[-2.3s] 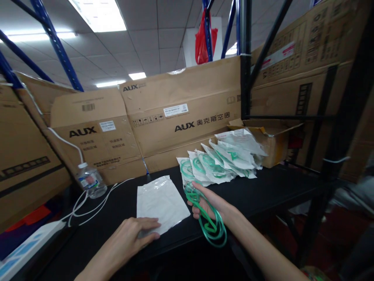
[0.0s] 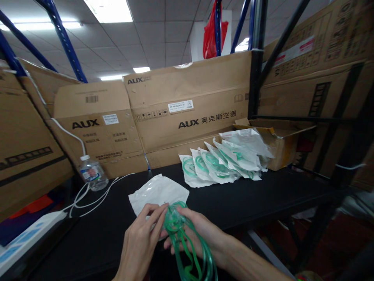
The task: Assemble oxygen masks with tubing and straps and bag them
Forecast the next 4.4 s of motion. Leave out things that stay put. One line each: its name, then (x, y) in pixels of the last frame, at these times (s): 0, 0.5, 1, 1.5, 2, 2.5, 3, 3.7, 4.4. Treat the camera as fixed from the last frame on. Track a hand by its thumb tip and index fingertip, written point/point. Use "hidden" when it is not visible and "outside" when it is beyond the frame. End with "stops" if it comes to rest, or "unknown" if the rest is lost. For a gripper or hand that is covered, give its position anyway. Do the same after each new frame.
white and clear packaging bag: (159, 196) (163, 196) (166, 195) (171, 192) (166, 194) (174, 197) (170, 208) (163, 185) (192, 167)
oxygen mask with coiled green tubing: (186, 240) (181, 237) (175, 230) (178, 222) (172, 205) (172, 194) (168, 199) (165, 179) (194, 162)
left hand: (163, 216)/(169, 206) (170, 218)/(175, 208) (169, 213)/(173, 210) (173, 202)/(176, 203) (166, 198)/(168, 198) (172, 216)/(179, 213) (145, 204)/(143, 204) (154, 174)/(153, 177) (189, 164)/(188, 165)
right hand: (177, 205)/(160, 222) (174, 204)/(169, 207) (173, 203)/(167, 205) (177, 202)/(170, 201) (169, 209)/(164, 204) (171, 207)/(174, 206) (168, 218)/(170, 213) (182, 198)/(175, 191) (200, 176)/(199, 170)

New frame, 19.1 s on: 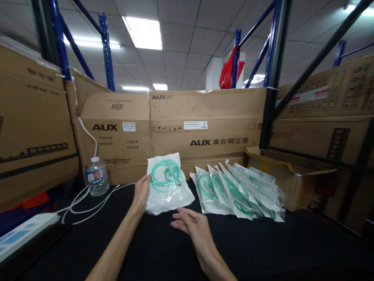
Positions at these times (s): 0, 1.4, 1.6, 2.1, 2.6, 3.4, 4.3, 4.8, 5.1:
white and clear packaging bag: (168, 184) (181, 193) (181, 191) (177, 200) (178, 203) (173, 202) (174, 194) (174, 189) (176, 191)
coiled green tubing: (165, 175) (178, 184) (179, 183) (177, 200) (178, 203) (209, 254) (216, 258) (215, 256) (212, 257)
clear oxygen mask with green strap: (172, 173) (178, 193) (178, 193) (177, 205) (177, 208) (205, 231) (213, 229) (211, 228) (207, 230)
left hand: (152, 172)/(153, 174) (168, 183)/(171, 183) (170, 184)/(171, 183) (165, 185)/(164, 185) (166, 190)/(164, 189) (165, 182)/(158, 179) unknown
right hand: (179, 207)/(175, 208) (176, 193)/(180, 190) (177, 192)/(179, 190) (182, 204)/(181, 202) (181, 205)/(181, 203) (222, 243)/(223, 254) (231, 246)/(227, 255) (230, 247)/(222, 253) (224, 249)/(223, 257)

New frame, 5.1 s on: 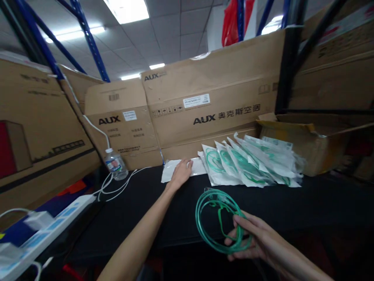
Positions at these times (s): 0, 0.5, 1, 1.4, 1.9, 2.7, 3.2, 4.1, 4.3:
coiled green tubing: (220, 221) (191, 204) (193, 206) (184, 212) (181, 213) (177, 199) (176, 196) stops
clear oxygen mask with green strap: (214, 200) (189, 190) (189, 183) (191, 176) (210, 196) (211, 212) (203, 206) (227, 201) (236, 203)
left hand: (195, 165)/(192, 162) (180, 186)/(183, 186) (184, 198)/(185, 188) (174, 198)/(180, 193) (178, 192)/(178, 185) (196, 214)/(197, 212) (190, 210)/(197, 214) (190, 204)/(195, 203) (190, 197)/(191, 188)
right hand: (230, 214)/(230, 220) (199, 196)/(202, 200) (194, 179)/(193, 178) (186, 179)/(185, 168) (202, 190)/(211, 185) (204, 218)/(201, 212) (200, 215)/(199, 212) (225, 192)/(222, 193) (231, 188)/(229, 197)

